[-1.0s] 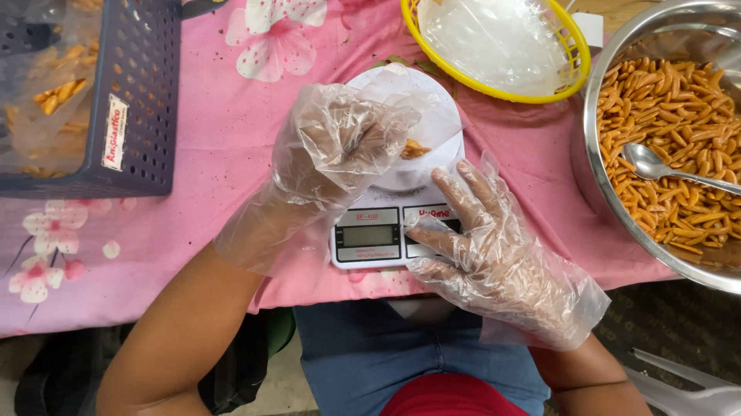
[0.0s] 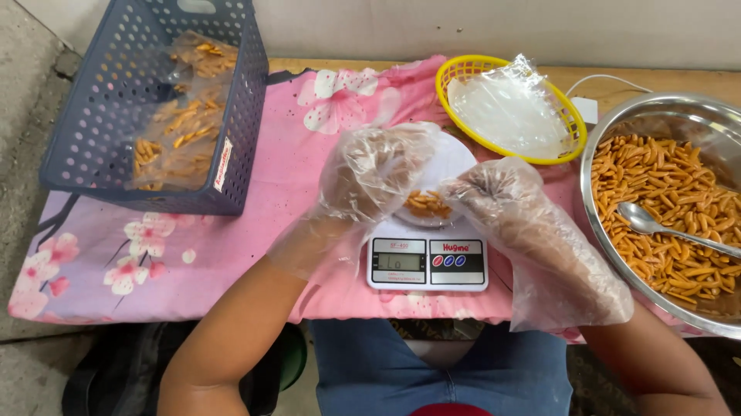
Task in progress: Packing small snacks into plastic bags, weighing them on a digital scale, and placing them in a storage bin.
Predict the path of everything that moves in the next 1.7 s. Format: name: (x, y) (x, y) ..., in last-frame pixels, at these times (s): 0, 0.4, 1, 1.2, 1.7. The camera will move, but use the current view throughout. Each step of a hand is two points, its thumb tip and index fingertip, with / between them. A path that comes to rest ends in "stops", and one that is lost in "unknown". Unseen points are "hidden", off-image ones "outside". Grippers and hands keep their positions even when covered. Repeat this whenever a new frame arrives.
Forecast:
small clear plastic bag of orange snacks: (426, 196) (425, 191) (442, 186) (447, 186) (440, 157)
left hand: (405, 142)/(410, 132) (388, 127)/(389, 113) (443, 191)/(437, 176) (440, 193)/(448, 179) (400, 170)/(398, 169)
right hand: (452, 194)/(453, 198) (457, 187)/(453, 197) (464, 190)/(472, 187) (462, 191)/(472, 181) (478, 155)/(486, 144)

